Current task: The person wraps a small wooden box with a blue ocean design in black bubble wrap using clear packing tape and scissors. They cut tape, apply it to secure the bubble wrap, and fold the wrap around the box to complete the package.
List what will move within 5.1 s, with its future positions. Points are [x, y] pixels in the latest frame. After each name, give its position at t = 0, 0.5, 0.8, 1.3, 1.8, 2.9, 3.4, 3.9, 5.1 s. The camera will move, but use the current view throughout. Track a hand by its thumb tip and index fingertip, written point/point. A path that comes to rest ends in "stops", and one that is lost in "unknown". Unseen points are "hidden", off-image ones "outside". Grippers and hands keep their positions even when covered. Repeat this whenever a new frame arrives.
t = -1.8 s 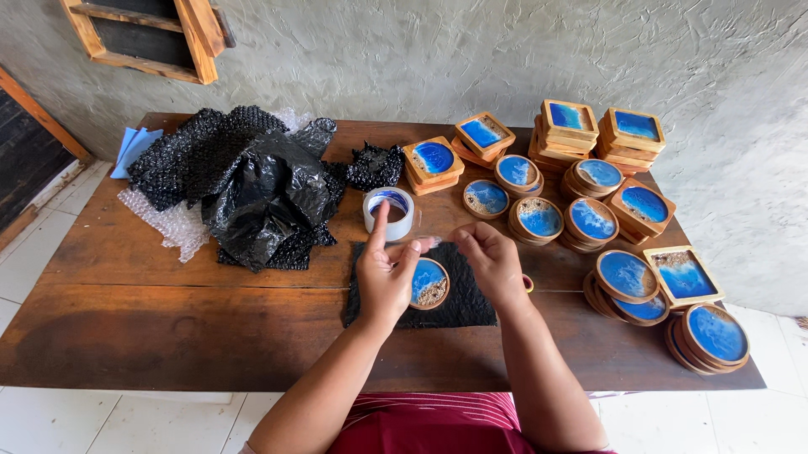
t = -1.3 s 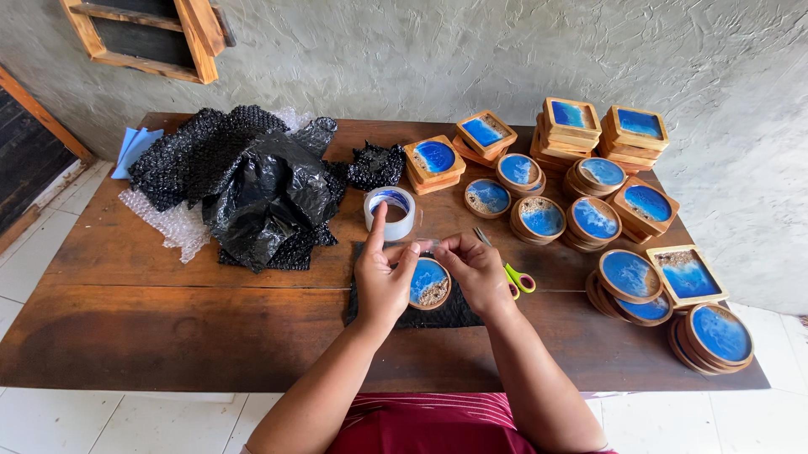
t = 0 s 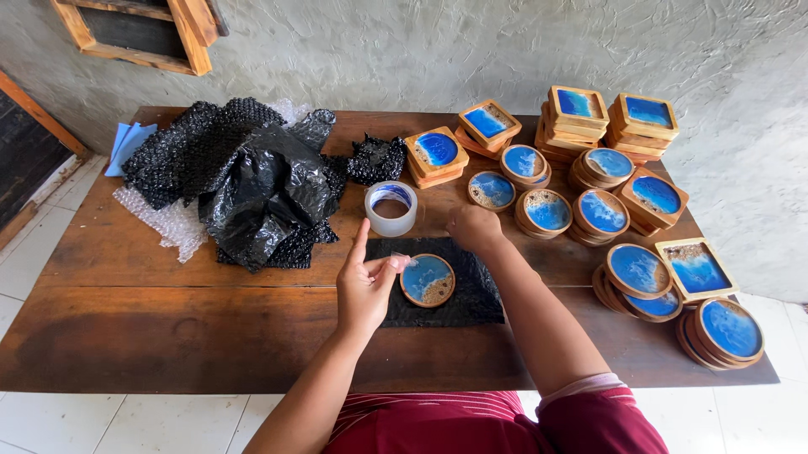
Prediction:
round wooden coaster with blue ocean design: [428, 280] [428, 280] [428, 280] [428, 280] [428, 280] [422, 275] [417, 271] [409, 275] hidden
black bubble wrap sheet: [462, 288] [462, 288] [462, 288] [462, 288] [462, 288] [378, 276] [381, 272] [385, 270] [415, 274]
strip of clear tape: [405, 261] [406, 259] [408, 255] [423, 254] [478, 232] [446, 215] [442, 220] [418, 228] [421, 224]
left hand: [393, 262]/[364, 219] [398, 262]/[372, 219] [400, 260]/[371, 215] [410, 263]/[378, 220] [394, 264]/[393, 242] [431, 300]/[429, 298] [439, 293]/[427, 298] [421, 304]/[413, 306] [428, 286]/[417, 291]
right hand: [449, 224]/[453, 225] [460, 223]/[464, 220] [445, 229]/[440, 227] [426, 251]/[428, 254] [477, 236]/[470, 241] [440, 268]/[451, 224] [441, 273]/[445, 230] [433, 283]/[426, 233] [429, 289]/[429, 231]

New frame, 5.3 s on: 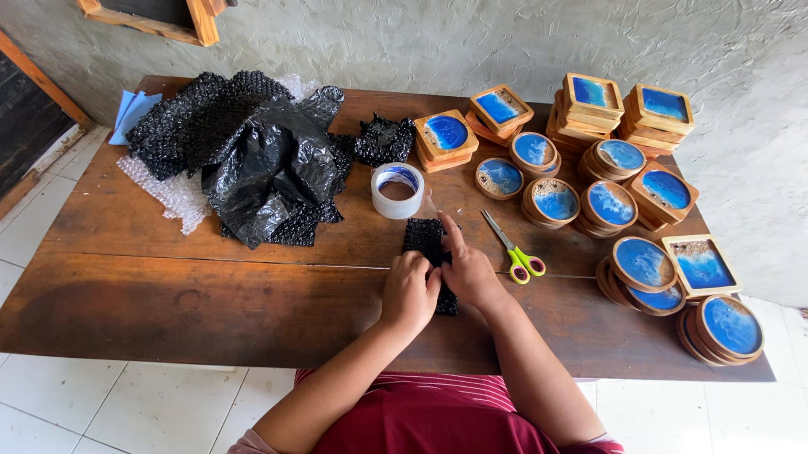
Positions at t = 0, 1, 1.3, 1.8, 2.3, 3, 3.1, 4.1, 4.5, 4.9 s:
black bubble wrap sheet: [429, 252] [429, 260] [436, 251] [441, 245] [446, 236] [442, 249] [443, 249] [428, 284] stops
roll of clear packing tape: [398, 190] [398, 190] [398, 190] [398, 190] [398, 190] [398, 190] [398, 190] [392, 187] [393, 207] [381, 251]
green-handled scissors: [511, 250] [511, 250] [511, 250] [511, 250] [511, 250] [511, 250] [511, 250] [510, 249] [495, 239] [444, 262]
strip of clear tape: [434, 204] [441, 255] stops
left hand: [437, 274]/[428, 278] [445, 318]/[442, 282] [447, 317]/[445, 283] [448, 317]/[445, 284] [450, 314]/[442, 290] [453, 322]/[446, 293] [454, 326]/[447, 289] [424, 197]/[424, 196] [391, 186]/[397, 180] [384, 226]/[394, 214]
right hand: [445, 268]/[443, 215] [451, 255]/[452, 253] [447, 257]/[452, 258] [445, 254]/[457, 257] [444, 256]/[459, 253] [459, 251]/[464, 253] [463, 253]/[465, 252] [518, 272]/[529, 255] [497, 264]/[509, 249] [457, 299]/[452, 254]

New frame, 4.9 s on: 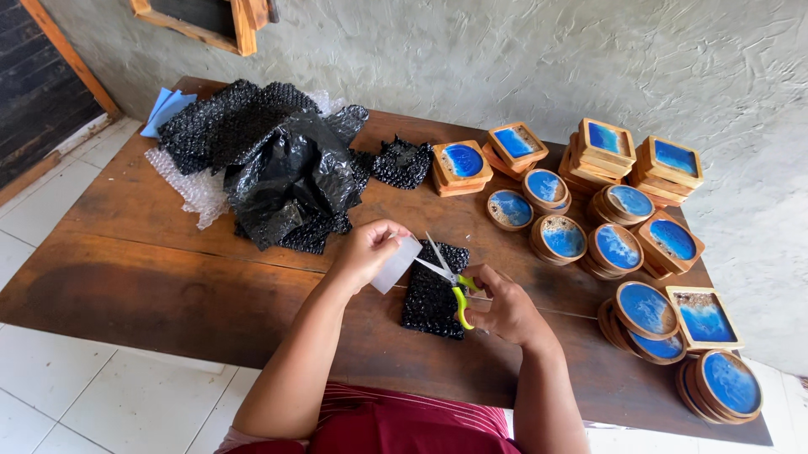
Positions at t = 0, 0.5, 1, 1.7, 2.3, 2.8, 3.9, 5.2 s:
roll of clear packing tape: [394, 262] [400, 281] [396, 278] [405, 281] stops
green-handled scissors: [453, 280] [455, 289] [476, 256] [419, 243] [427, 227] [434, 218] [449, 256] [449, 254]
left hand: [399, 238]/[410, 229] [403, 263]/[415, 253] [397, 262]/[408, 252] [411, 264]/[418, 251] [406, 260]/[410, 246] [409, 249]/[413, 248] [403, 239]/[411, 242] [403, 237]/[409, 240]
right hand: [462, 319]/[461, 274] [471, 325]/[465, 295] [465, 294]/[464, 271] [428, 267]/[425, 242] [425, 252]/[427, 235] [426, 246]/[427, 226] [467, 280]/[448, 251] [462, 282]/[450, 250]

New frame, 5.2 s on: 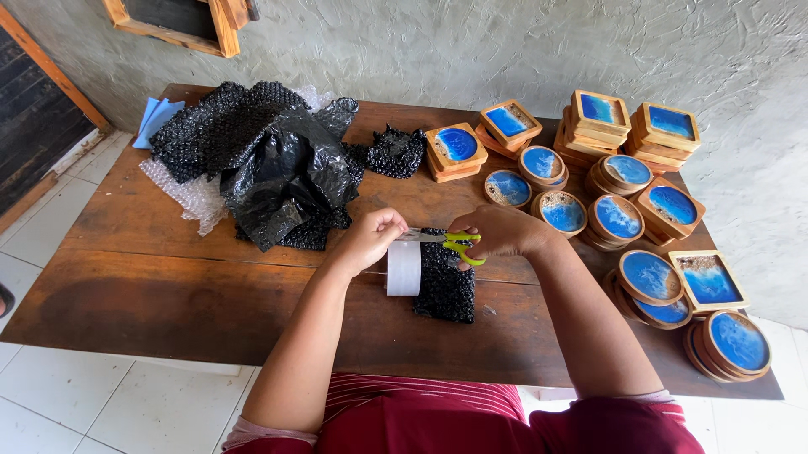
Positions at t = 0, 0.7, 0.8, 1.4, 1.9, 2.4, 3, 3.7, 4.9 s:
roll of clear packing tape: [404, 269] [403, 269] [403, 269] [404, 268] [404, 269] [403, 266] [405, 264] [401, 262] [404, 199]
green-handled scissors: [447, 240] [437, 238] [438, 236] [435, 235] [439, 238] [455, 233] [516, 259] [541, 240] [541, 240]
strip of clear tape: hidden hidden hidden hidden hidden [407, 219] [397, 182] [345, 191] hidden
left hand: [400, 227]/[406, 229] [403, 229]/[410, 229] [404, 227]/[411, 228] [403, 226]/[411, 228] [403, 228]/[411, 229] [398, 226]/[409, 216] [404, 267]/[393, 191] [399, 263]/[343, 200] [405, 226]/[424, 197]
right hand: [462, 266]/[448, 236] [452, 269]/[443, 237] [454, 268]/[443, 236] [452, 264]/[439, 235] [450, 264]/[434, 235] [473, 259]/[460, 231] [523, 285]/[533, 278] [429, 259]/[427, 257] [434, 211]/[436, 211]

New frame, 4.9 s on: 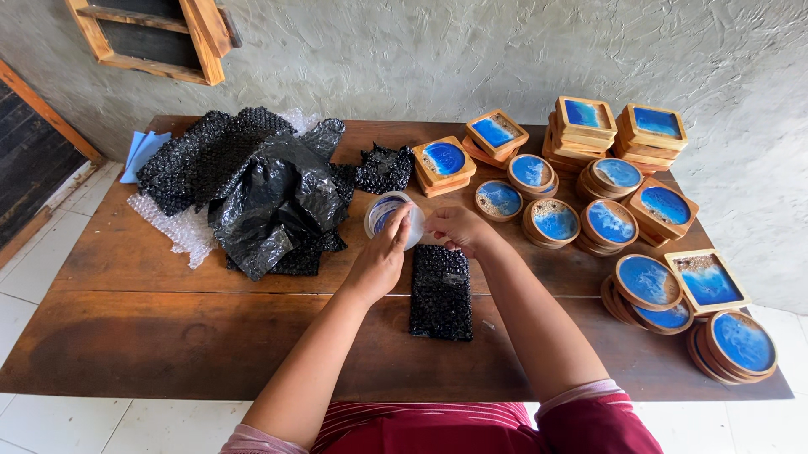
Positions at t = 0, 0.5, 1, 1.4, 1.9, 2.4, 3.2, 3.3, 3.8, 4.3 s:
strip of clear tape: hidden hidden hidden hidden hidden hidden [452, 263] [477, 247] [447, 300] [451, 297]
left hand: [396, 246]/[411, 218] [396, 243]/[408, 208] [396, 248]/[416, 211] [396, 246]/[415, 209] [398, 249]/[424, 215] [409, 249]/[428, 206] [421, 276]/[426, 240] [417, 281]/[418, 248] [445, 337]/[450, 319] [446, 341]/[451, 318]
right hand: [425, 228]/[427, 228] [425, 228]/[432, 228] [421, 211]/[427, 218] [421, 225]/[419, 221] [429, 229]/[432, 223] [455, 224]/[447, 215] [460, 262]/[461, 261] [469, 261]/[467, 262] [463, 293]/[458, 299] [472, 295]/[464, 297]

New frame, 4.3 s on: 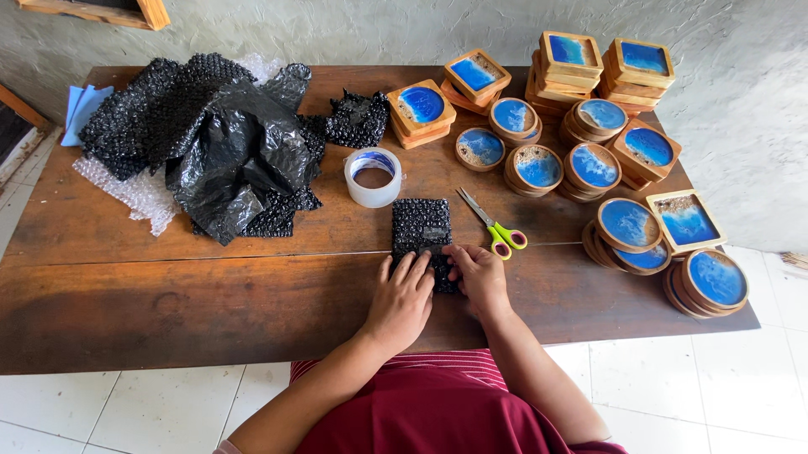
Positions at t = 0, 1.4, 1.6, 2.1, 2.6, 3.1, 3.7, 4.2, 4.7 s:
black bubble wrap sheet: [422, 242] [422, 241] [423, 242] [433, 251] [435, 251] [433, 248] [432, 256] [428, 258] [422, 259]
left hand: [428, 294]/[433, 272] [429, 296]/[430, 282] [432, 295]/[434, 278] [435, 243]/[430, 229] [435, 246]/[429, 221] [431, 240]/[425, 224] [425, 247]/[421, 232] [418, 246]/[414, 233] [401, 241]/[409, 237]
right hand: [454, 248]/[446, 250] [453, 251]/[464, 247] [456, 245]/[462, 243] [438, 220]/[434, 216] [441, 218]/[438, 209] [430, 217]/[424, 210] [438, 231]/[425, 222] [451, 253]/[435, 238] [453, 250]/[435, 238]

